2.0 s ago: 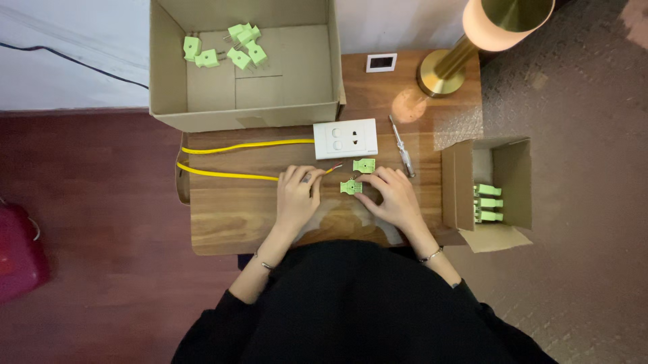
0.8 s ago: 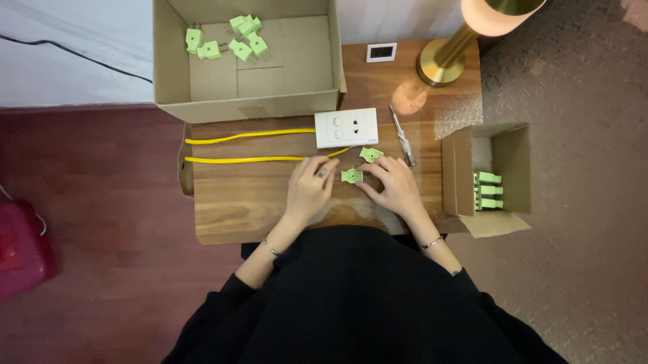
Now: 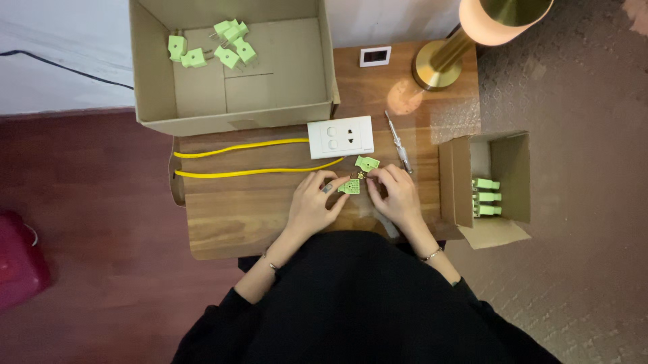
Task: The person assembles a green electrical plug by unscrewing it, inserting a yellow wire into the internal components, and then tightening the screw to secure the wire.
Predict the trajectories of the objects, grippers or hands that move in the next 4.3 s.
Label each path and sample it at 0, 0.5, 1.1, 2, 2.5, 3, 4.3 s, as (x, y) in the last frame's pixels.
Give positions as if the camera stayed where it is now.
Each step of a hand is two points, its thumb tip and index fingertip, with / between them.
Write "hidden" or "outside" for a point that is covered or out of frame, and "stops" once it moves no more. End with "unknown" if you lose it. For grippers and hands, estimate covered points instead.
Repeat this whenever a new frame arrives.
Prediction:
right hand: (369, 181)/(369, 177) (368, 181)/(367, 178) (362, 189)/(362, 186) (365, 179)/(359, 176) (367, 181)/(366, 179) (369, 181)/(368, 181) (356, 187)/(357, 184)

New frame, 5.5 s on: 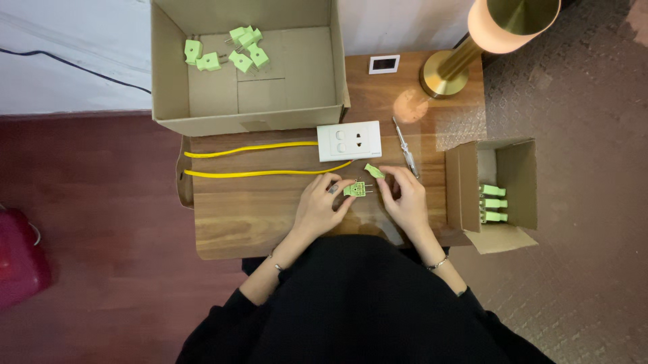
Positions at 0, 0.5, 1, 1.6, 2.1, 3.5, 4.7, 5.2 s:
green plug cover half: (375, 172) (377, 173) (376, 172) (361, 187) (356, 190) stops
left hand: (353, 198)/(352, 183) (353, 198)/(353, 184) (352, 200)/(354, 184) (350, 200)/(353, 173) (350, 200)/(353, 176) (354, 199)/(350, 192) (343, 187)/(349, 185) (339, 187)/(339, 187)
right hand: (380, 181)/(380, 170) (383, 179)/(381, 166) (378, 181)/(382, 164) (363, 197)/(364, 180) (360, 199)/(359, 182) stops

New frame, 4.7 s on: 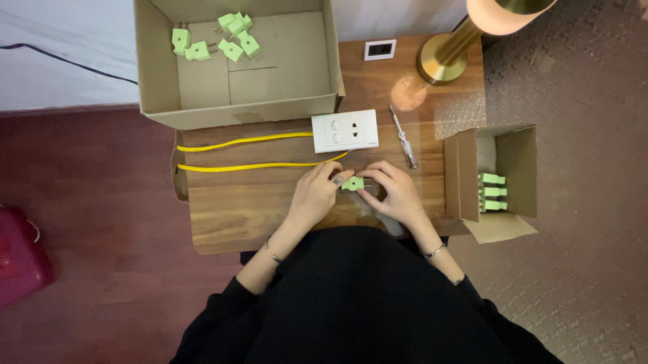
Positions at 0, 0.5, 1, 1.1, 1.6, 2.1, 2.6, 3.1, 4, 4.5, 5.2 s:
green plug base half: (352, 184) (352, 184) (353, 183) (353, 184) (352, 183) (354, 183) (358, 182) (356, 183) (355, 185) (347, 174) (345, 169)
green plug cover half: (352, 183) (352, 183) (353, 182) (353, 183) (352, 182) (355, 182) (359, 181) (357, 182) (356, 184) (348, 173) (346, 168)
left hand: (339, 178)/(346, 176) (335, 178)/(335, 178) (335, 180)/(335, 176) (336, 179)/(334, 177) (336, 180)/(334, 176) (349, 187)/(349, 184) (353, 186)/(353, 182) (353, 189)/(353, 180) (344, 192)/(352, 183) (344, 183)/(343, 173) (343, 179)/(342, 172)
right hand: (359, 190)/(359, 176) (359, 190)/(359, 175) (357, 189)/(359, 176) (358, 189)/(359, 176) (357, 189)/(358, 175) (358, 190)/(357, 176) (359, 190)/(358, 176) (358, 189)/(359, 175) (357, 193)/(359, 176) (365, 173)/(363, 166) (362, 169)/(360, 169)

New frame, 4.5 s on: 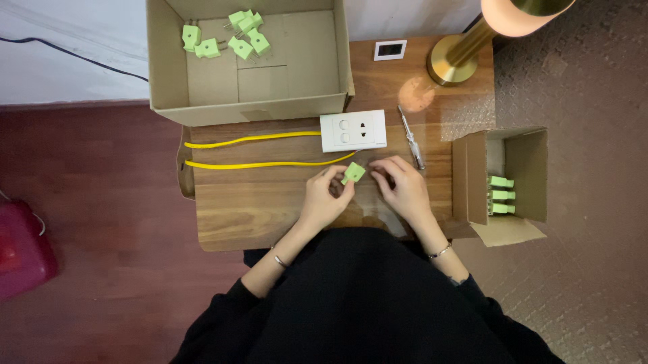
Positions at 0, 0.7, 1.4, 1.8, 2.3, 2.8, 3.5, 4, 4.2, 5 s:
clear-handled screwdriver: (411, 138) (411, 138) (411, 138) (411, 138) (410, 137) (429, 156) (389, 180) (387, 180) stops
right hand: (372, 174)/(370, 166) (368, 170)/(367, 170) (359, 174)/(363, 173) (357, 175)/(363, 172) (411, 154)/(425, 145) (426, 159)/(433, 156) (395, 186)/(399, 180) (387, 186)/(393, 175) (388, 181)/(396, 164) (390, 183)/(393, 174)

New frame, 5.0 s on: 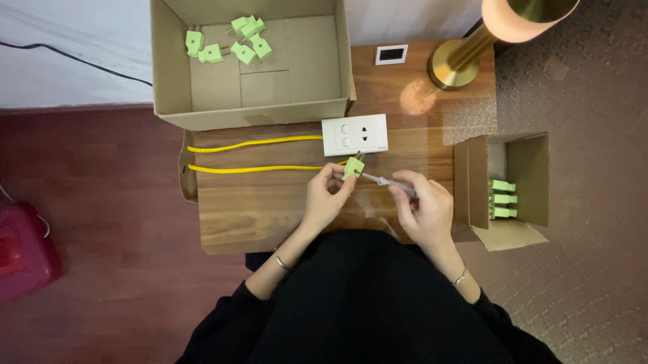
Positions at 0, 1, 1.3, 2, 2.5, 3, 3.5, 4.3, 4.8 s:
right hand: (393, 188)/(396, 179) (395, 191)/(400, 184) (398, 186)/(399, 179) (396, 188)/(403, 172) (396, 190)/(400, 178) (394, 189)/(396, 187) (394, 191)/(395, 183) (393, 194)/(396, 183) (392, 192)/(401, 192)

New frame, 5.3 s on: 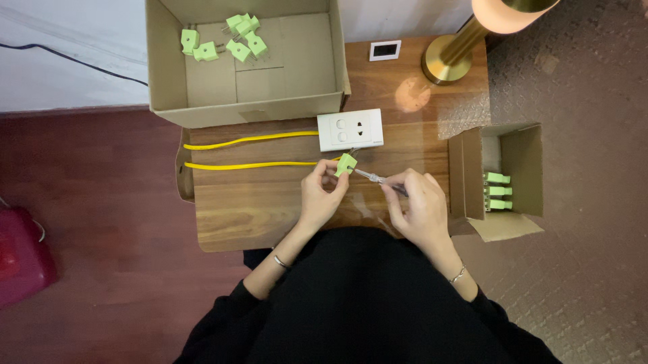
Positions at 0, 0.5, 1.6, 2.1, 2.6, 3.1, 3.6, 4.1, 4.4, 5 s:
green plug base half: (345, 164) (344, 164) (345, 165) (348, 164) (350, 167) (412, 168) hidden hidden hidden hidden
green plug cover half: (345, 165) (346, 165) (346, 165) (348, 164) (350, 167) (412, 168) hidden hidden hidden hidden
clear-handled screwdriver: (380, 180) (380, 179) (374, 181) (390, 176) (414, 145) (399, 141) (404, 148) stops
left hand: (345, 175)/(343, 167) (344, 175)/(342, 167) (342, 174)/(342, 167) (346, 175)/(346, 167) (348, 175)/(348, 168) (414, 175)/(408, 165) (512, 171)/(530, 166) (496, 181)/(491, 182) (494, 184)/(492, 184) (497, 182)/(498, 183)
right hand: (385, 186)/(388, 186) (382, 184)/(392, 181) (375, 183)/(387, 188) (398, 175)/(402, 178) (413, 155)/(423, 154) (399, 161)/(411, 150) (408, 158)/(418, 143) stops

